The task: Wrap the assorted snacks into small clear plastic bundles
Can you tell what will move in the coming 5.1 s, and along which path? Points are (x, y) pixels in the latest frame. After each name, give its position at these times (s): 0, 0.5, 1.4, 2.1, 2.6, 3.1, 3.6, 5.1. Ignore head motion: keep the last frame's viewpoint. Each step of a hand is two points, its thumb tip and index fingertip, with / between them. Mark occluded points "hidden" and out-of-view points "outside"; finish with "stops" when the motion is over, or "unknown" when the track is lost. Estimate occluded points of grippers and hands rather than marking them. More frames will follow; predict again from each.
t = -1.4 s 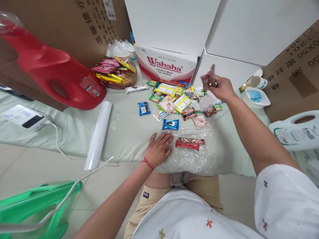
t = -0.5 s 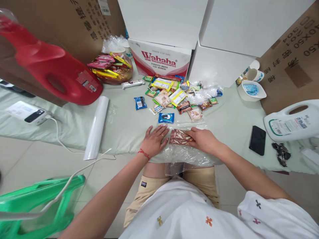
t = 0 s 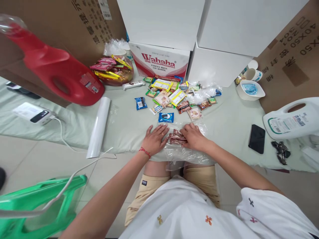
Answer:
red snack bar packet: (177, 141) (178, 144) (178, 143) (185, 139) (177, 141) (183, 144) (189, 143) (186, 143)
red snack bar packet: (177, 135) (179, 138) (177, 140) (182, 130) (175, 133) (182, 138) (187, 137) (185, 139)
clear plastic wrap sheet: (184, 150) (184, 151) (184, 151) (190, 145) (185, 149) (188, 149) (191, 146) (184, 144)
small crumpled plastic wrap scrap: hidden hidden (204, 127) (218, 113) hidden hidden hidden hidden
left hand: (168, 138)/(171, 129) (168, 137)/(171, 129) (168, 137)/(171, 128) (168, 138)/(171, 128) (168, 137)/(171, 128) (168, 138)/(170, 128) (174, 130)/(172, 114) (182, 160)/(181, 157)
right hand: (183, 145)/(181, 134) (187, 145)/(182, 135) (186, 143)/(181, 137) (223, 112)/(219, 112) (180, 146)/(177, 132) (184, 139)/(178, 127) (183, 127)/(180, 126) (194, 132)/(192, 133)

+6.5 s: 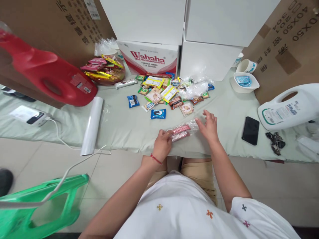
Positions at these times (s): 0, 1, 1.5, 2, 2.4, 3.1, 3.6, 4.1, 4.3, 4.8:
red snack bar packet: (180, 135) (176, 136) (182, 132) (174, 136) (182, 135) (221, 98) (242, 77) stops
red snack bar packet: (181, 129) (176, 133) (182, 129) (173, 132) (182, 131) (221, 95) (242, 74) stops
clear plastic wrap sheet: (181, 131) (176, 134) (182, 131) (174, 134) (180, 133) (220, 96) (242, 75) stops
clear plastic wrap sheet: hidden hidden hidden hidden hidden hidden (198, 88) (196, 83) (189, 109) (187, 128)
crumpled plastic wrap wad: hidden hidden hidden hidden hidden hidden hidden hidden (191, 108) (190, 127)
left hand: (170, 137)/(173, 133) (173, 134)/(177, 130) (177, 140)/(181, 129) (171, 132)/(171, 120) (177, 127)/(176, 130) (159, 143)/(155, 145) (155, 146)/(146, 154) (149, 152)/(140, 160) (170, 133)/(169, 132) (181, 134)/(176, 127)
right hand: (196, 119)/(199, 113) (178, 133)/(176, 130) (179, 151)/(177, 136) (180, 134)/(175, 128) (182, 139)/(180, 128) unknown

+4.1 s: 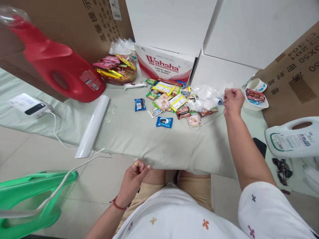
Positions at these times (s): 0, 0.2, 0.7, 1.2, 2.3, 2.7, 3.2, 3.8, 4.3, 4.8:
clear plastic wrap sheet: (208, 97) (199, 123) (194, 143) (178, 144) (183, 151) (179, 153) (182, 156) (172, 152) (173, 149) (170, 146)
crumpled plastic wrap wad: hidden (201, 122) (197, 142) (204, 119) (192, 108) stops
left hand: (151, 164)/(141, 173) (178, 149)/(176, 146) (188, 151)/(183, 141) (175, 143)/(172, 143) (171, 153)/(167, 156) (179, 163)/(171, 153) (166, 144)/(164, 150) (162, 142)/(160, 147) (156, 135)/(152, 132) (174, 164)/(176, 166)
right hand: (224, 88)/(225, 92) (209, 124)/(209, 128) (203, 142)/(204, 147) (213, 128)/(213, 123) (205, 142)/(194, 138) (190, 144)/(192, 146) (199, 154)/(198, 144) (187, 153)/(183, 153) (212, 163)/(206, 164) (187, 145)/(186, 146)

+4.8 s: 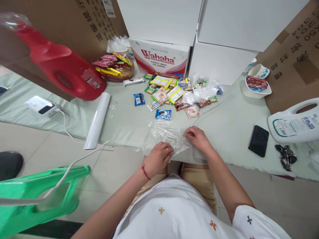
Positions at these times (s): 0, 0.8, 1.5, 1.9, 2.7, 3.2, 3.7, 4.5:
clear plastic wrap sheet: (169, 137) (169, 142) (170, 140) (172, 141) (173, 142) (174, 141) (170, 139) (175, 147)
left hand: (173, 153)/(175, 154) (174, 139)/(174, 143) (178, 144)/(174, 143) (174, 145)/(173, 144) (177, 142)/(176, 146) (182, 146)/(180, 149) (182, 146)/(180, 147) (166, 138)/(166, 144)
right hand: (185, 135)/(185, 136) (184, 139)/(184, 139) (187, 137)/(179, 141) (182, 142)/(182, 144) (184, 142)/(184, 144) (183, 144)/(184, 138) (181, 145)/(183, 139) (190, 142)/(190, 139)

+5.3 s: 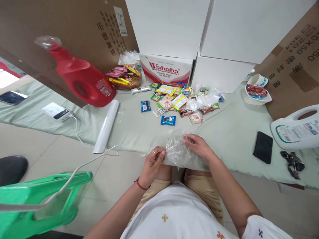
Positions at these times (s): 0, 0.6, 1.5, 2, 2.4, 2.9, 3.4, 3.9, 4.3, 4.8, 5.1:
clear plastic wrap sheet: (178, 147) (172, 149) (176, 141) (174, 135) (175, 133) (182, 141) (172, 144) (188, 148) (189, 147) (183, 148) (182, 150)
pale pink snack packet: (196, 118) (196, 118) (196, 118) (196, 118) (196, 118) (196, 118) (196, 118) (196, 118) (194, 117) (210, 119) (187, 132)
left hand: (165, 151)/(166, 156) (143, 151)/(140, 141) (166, 126)/(163, 135) (161, 124)/(161, 133) (155, 124)/(156, 132) (158, 132)/(158, 139) (152, 142)/(146, 136) (173, 142)/(177, 134) (174, 151)/(176, 137) (168, 143)/(171, 136) (167, 141)/(171, 133)
right hand: (181, 141)/(181, 140) (194, 133)/(195, 136) (190, 136)/(183, 135) (192, 132)/(182, 128) (193, 133)/(190, 135) (205, 150)/(202, 143) (186, 147)/(182, 149) (211, 180)/(204, 182) (207, 122)/(197, 117) (211, 124)/(210, 117) (191, 138)/(188, 133)

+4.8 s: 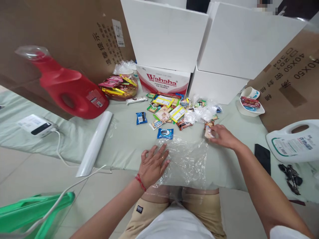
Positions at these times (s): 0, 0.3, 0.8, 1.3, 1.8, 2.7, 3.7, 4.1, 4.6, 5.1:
clear plastic wrap sheet: (182, 166) (182, 167) (179, 165) (184, 170) (181, 171) (177, 164) (182, 167) (184, 164) (173, 158) (172, 152)
pale pink snack packet: (209, 132) (188, 149) (176, 157) (176, 157) (171, 159) (180, 161) (183, 156) (184, 157) (178, 155) (175, 152)
pale pink snack packet: (163, 115) (163, 115) (161, 113) (179, 139) (171, 153) (180, 157) (182, 152) (182, 153) (177, 151) (174, 148)
left hand: (167, 160)/(169, 151) (166, 158)/(170, 148) (166, 158)/(169, 147) (166, 158)/(167, 144) (166, 158)/(168, 145) (169, 141)/(174, 128) (175, 171)/(181, 159) (172, 164)/(182, 158) (163, 164)/(173, 153) (159, 153)/(156, 154)
right hand: (210, 138)/(209, 131) (192, 156)/(189, 150) (164, 116)/(156, 114) (172, 143)/(178, 133) (176, 167)/(169, 146) (190, 142)/(187, 137) (196, 183)/(192, 169) (203, 165)/(198, 167) (183, 139)/(183, 140) (184, 140)/(183, 142)

